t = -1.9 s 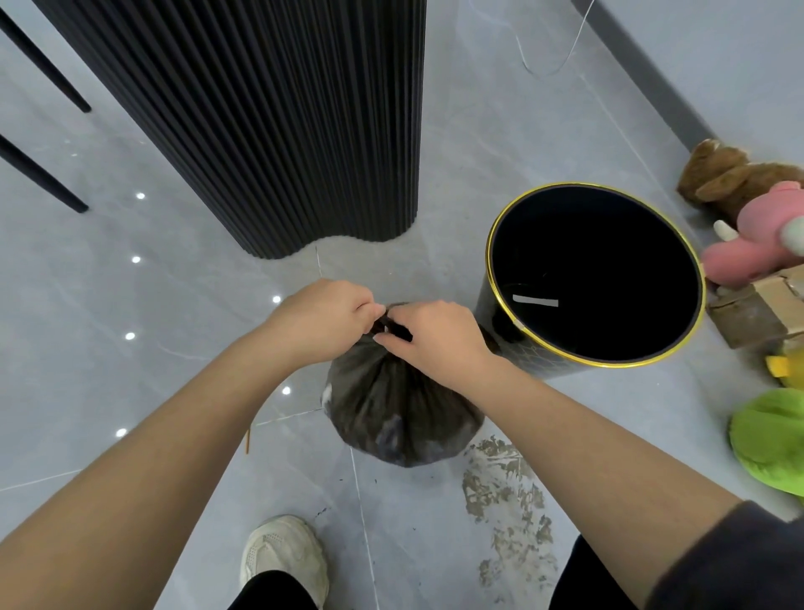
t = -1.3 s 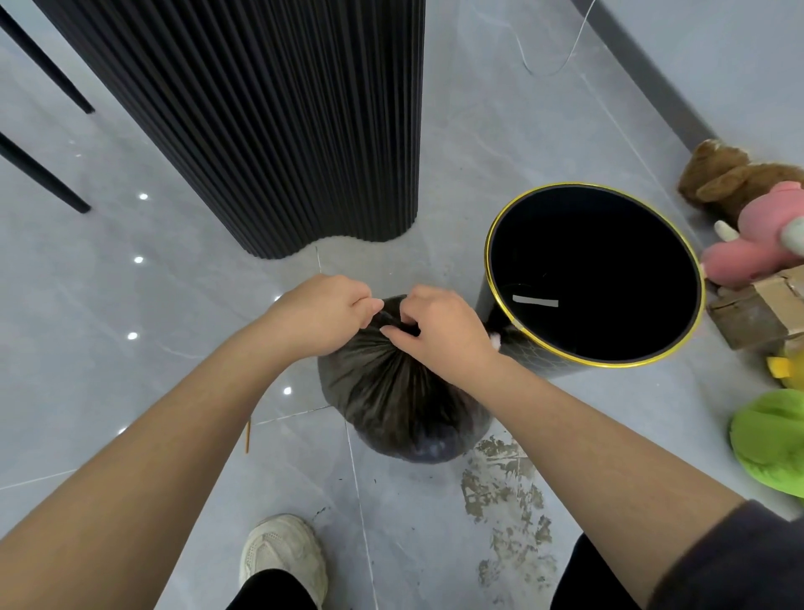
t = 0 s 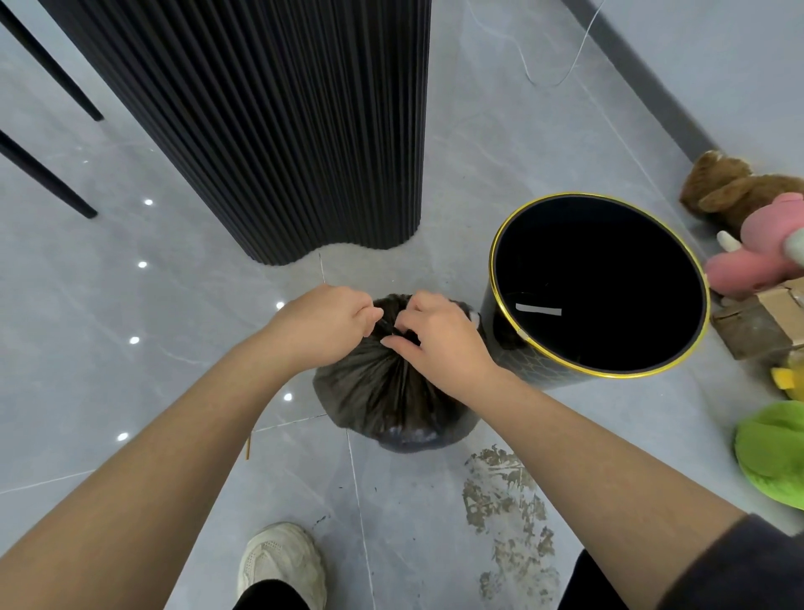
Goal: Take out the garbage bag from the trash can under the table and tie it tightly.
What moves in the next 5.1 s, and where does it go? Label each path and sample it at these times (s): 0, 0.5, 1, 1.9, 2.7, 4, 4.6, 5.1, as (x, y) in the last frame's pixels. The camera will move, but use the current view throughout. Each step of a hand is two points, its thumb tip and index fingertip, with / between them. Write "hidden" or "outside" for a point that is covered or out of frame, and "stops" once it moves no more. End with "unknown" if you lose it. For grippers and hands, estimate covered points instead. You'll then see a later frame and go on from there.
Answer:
translucent black garbage bag: (396, 377) (406, 398) (398, 378) (400, 370) (420, 406) (412, 374) (421, 378) (417, 379)
left hand: (378, 304)/(361, 332) (371, 310)/(367, 327) (367, 312)/(354, 338) (392, 395)/(373, 407) (437, 327)/(438, 322) (412, 317)/(409, 316) (416, 342)/(416, 325) (410, 320)/(413, 323)
right hand: (386, 338)/(406, 341) (382, 344)/(393, 340) (389, 328)/(390, 324) (412, 356)/(400, 364) (445, 383)/(425, 378) (431, 327)/(420, 320) (429, 336)/(418, 339) (425, 340)/(418, 328)

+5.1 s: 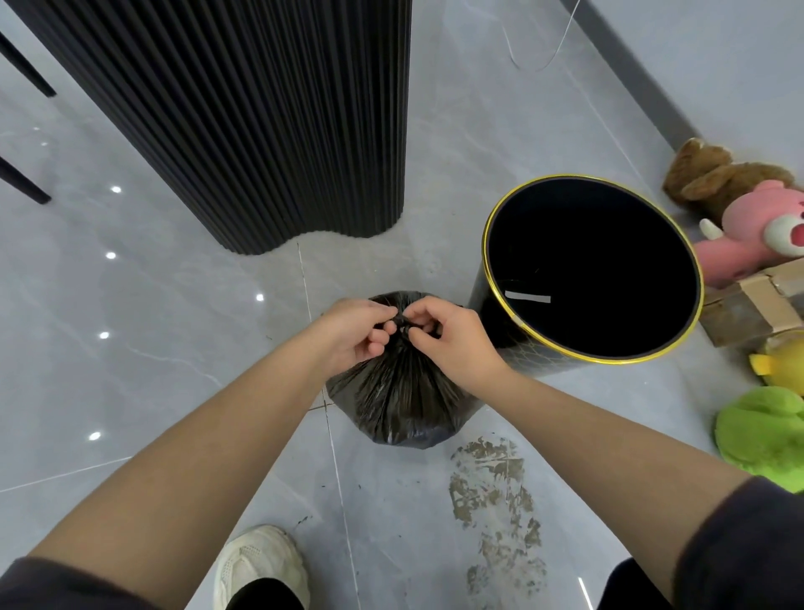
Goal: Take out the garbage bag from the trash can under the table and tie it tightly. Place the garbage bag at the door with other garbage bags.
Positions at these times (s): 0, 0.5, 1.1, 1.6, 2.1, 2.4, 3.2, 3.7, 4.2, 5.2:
translucent black garbage bag: (402, 374) (398, 367) (392, 346) (381, 337) (378, 344) (378, 341) (377, 333) (379, 334) (383, 335) hidden
left hand: (394, 311)/(397, 314) (389, 316)/(401, 296) (383, 294)/(384, 312) (385, 298)/(390, 303) (381, 308)/(387, 312) (386, 305)/(385, 305) (390, 305)/(393, 307) (386, 312)/(386, 310) (376, 312)/(374, 309) unknown
right hand: (410, 332)/(402, 320) (404, 319)/(393, 321) (399, 304)/(391, 298) (398, 298)/(394, 296) (392, 310)/(385, 311) (393, 303)/(391, 307) (403, 300)/(397, 305) (407, 321)/(418, 329) (407, 321)/(412, 316) unknown

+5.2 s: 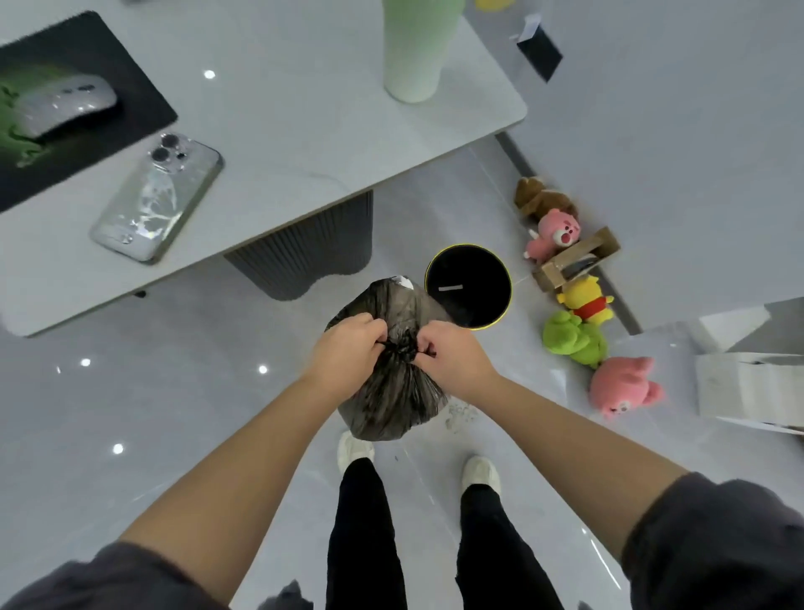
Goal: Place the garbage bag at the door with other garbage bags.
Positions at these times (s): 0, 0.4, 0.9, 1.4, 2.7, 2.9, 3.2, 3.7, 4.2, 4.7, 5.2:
translucent black garbage bag: (391, 360) (324, 395) (92, 417) outside outside outside outside outside outside outside outside
left hand: (380, 339)/(380, 340) (298, 371)/(299, 369) (37, 390)/(41, 390) outside outside outside outside outside outside outside outside
right hand: (420, 357)/(427, 357) (345, 388)/(352, 387) (91, 405)/(83, 409) outside outside outside outside outside outside outside outside

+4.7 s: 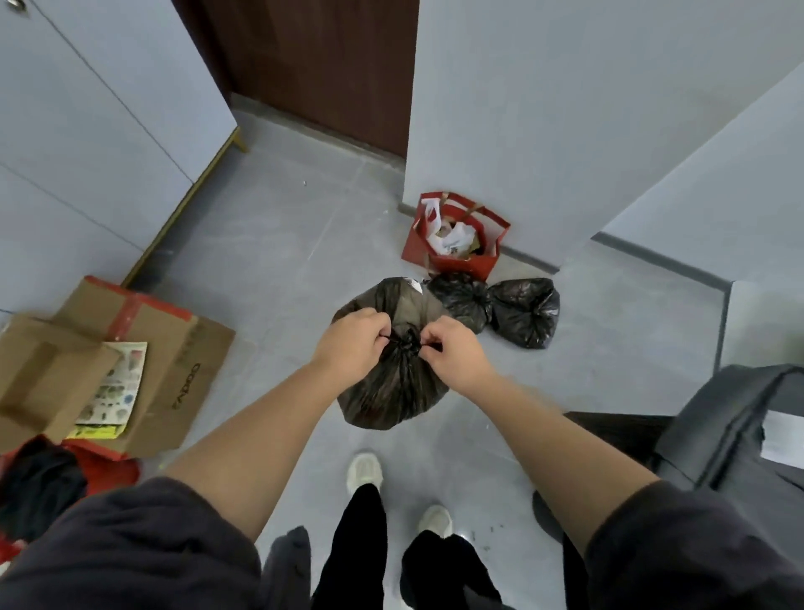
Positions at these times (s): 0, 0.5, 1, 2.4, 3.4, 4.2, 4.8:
translucent black garbage bag: (392, 353) (483, 288) (534, 281) (527, 276) stops
left hand: (384, 335)/(384, 336) (488, 266)/(485, 266) (542, 258)/(541, 259) (486, 306)/(498, 287) (459, 297)/(476, 274) (462, 311)/(485, 298) (460, 308)/(482, 291)
right hand: (422, 351)/(424, 349) (511, 280)/(509, 277) (559, 271)/(559, 268) (518, 288)/(537, 275) (507, 287)/(528, 269) (497, 316)/(528, 307) (496, 310)/(520, 305)

